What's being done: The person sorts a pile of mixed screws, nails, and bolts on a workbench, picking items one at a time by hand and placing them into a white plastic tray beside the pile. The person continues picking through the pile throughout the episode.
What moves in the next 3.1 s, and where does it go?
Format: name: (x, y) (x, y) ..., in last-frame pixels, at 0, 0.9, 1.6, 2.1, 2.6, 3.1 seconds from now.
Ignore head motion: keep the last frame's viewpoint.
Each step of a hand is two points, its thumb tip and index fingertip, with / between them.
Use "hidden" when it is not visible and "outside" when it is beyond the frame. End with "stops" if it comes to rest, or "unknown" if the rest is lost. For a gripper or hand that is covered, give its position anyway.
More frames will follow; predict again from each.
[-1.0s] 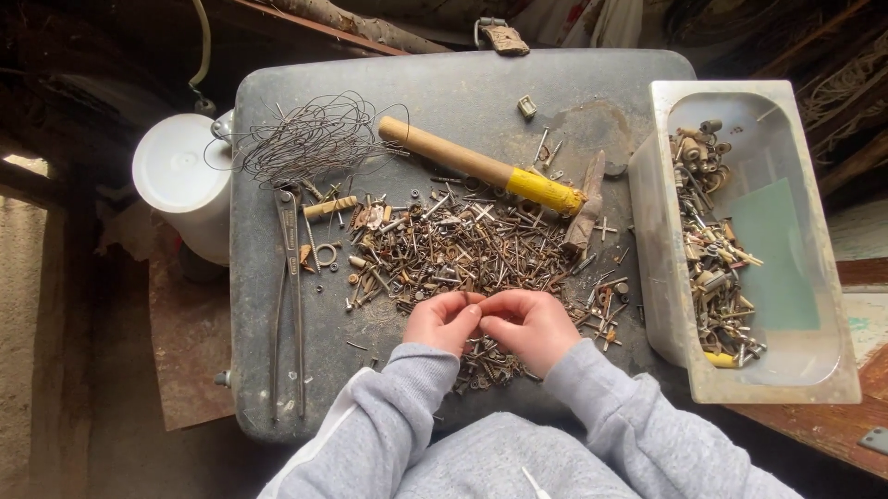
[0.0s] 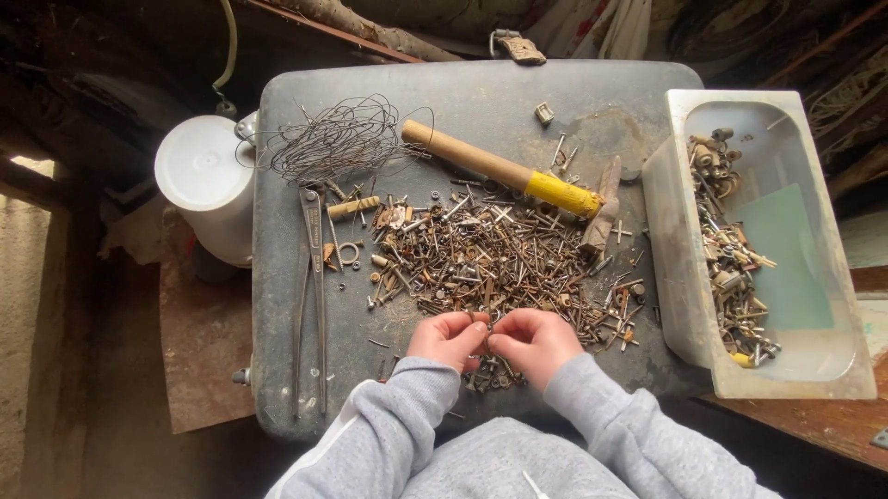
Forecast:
small bunch of rusty screws: (479, 322) (452, 326) (479, 356) (439, 331) (448, 332) (420, 329)
left hand: (485, 326)/(492, 318) (459, 328)/(460, 324) (478, 368)/(484, 358) (443, 339)/(450, 334) (456, 344)/(459, 334) (427, 340)/(431, 336)
right hand: (491, 344)/(490, 338) (468, 364)/(464, 354) (492, 355)/(488, 355) (484, 357)/(489, 357) (460, 351)/(461, 340) (451, 385)/(438, 376)

